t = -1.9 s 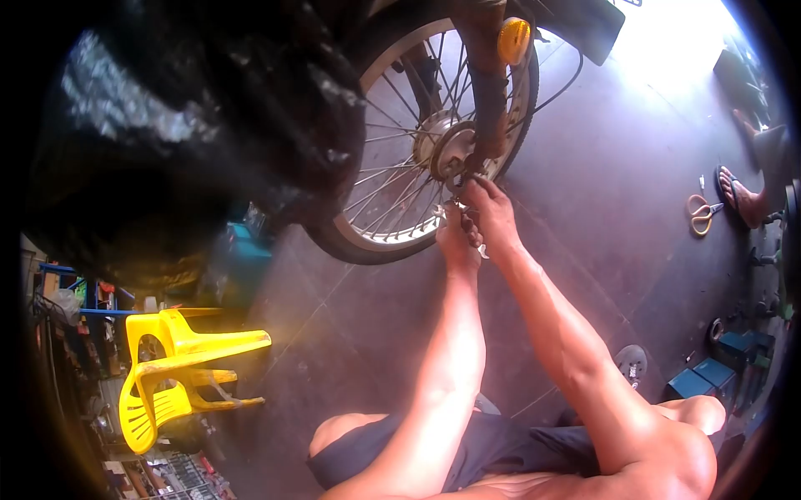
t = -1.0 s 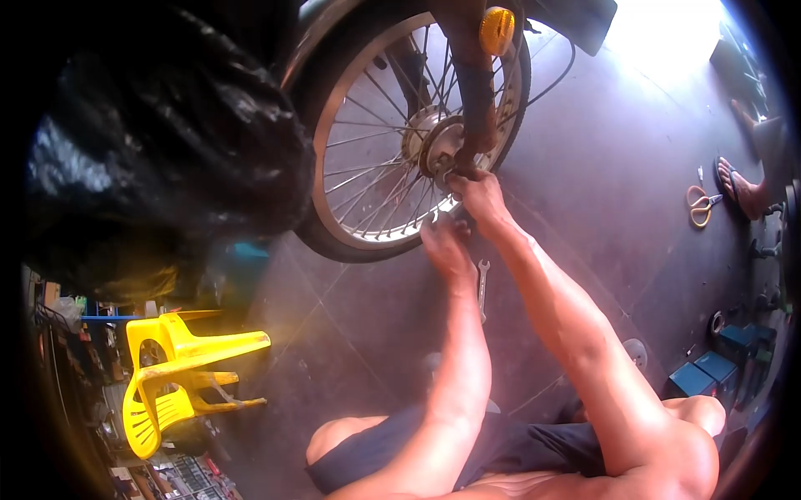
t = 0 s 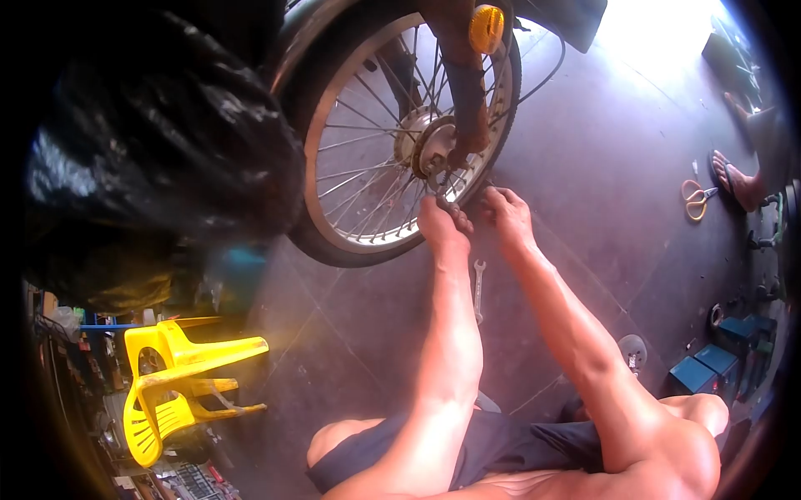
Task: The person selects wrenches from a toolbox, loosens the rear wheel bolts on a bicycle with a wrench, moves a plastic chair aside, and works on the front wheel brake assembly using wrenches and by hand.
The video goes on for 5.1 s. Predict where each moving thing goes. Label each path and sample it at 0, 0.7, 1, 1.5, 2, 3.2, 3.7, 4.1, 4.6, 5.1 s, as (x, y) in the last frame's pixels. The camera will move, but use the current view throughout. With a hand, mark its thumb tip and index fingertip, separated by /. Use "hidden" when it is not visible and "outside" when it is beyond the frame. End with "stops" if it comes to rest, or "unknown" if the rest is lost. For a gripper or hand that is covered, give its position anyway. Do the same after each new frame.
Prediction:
right hand: (490, 190)/(485, 191) outside/(409, 498) (488, 331)/(461, 289) (540, 240)/(552, 218) unknown

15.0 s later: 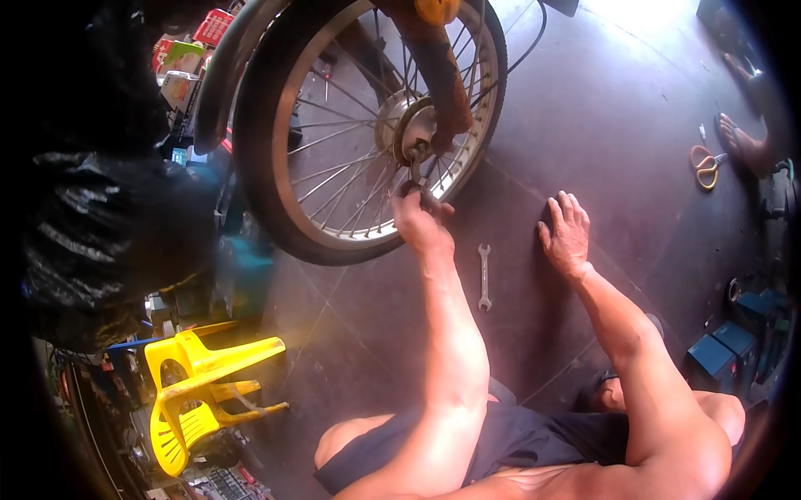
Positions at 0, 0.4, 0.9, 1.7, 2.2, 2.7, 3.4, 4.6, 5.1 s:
silver open-ended wrench: (484, 278) (484, 278) (487, 275) (498, 229) (456, 214) (448, 206) (451, 204) (457, 200) (460, 198)
left hand: (409, 187)/(415, 183) (415, 186)/(418, 181) (412, 184)/(413, 181) (414, 188)/(420, 185) (410, 185)/(417, 183) (411, 183)/(413, 176) (413, 185)/(415, 178) (437, 214)/(432, 211) (426, 184)/(420, 182)

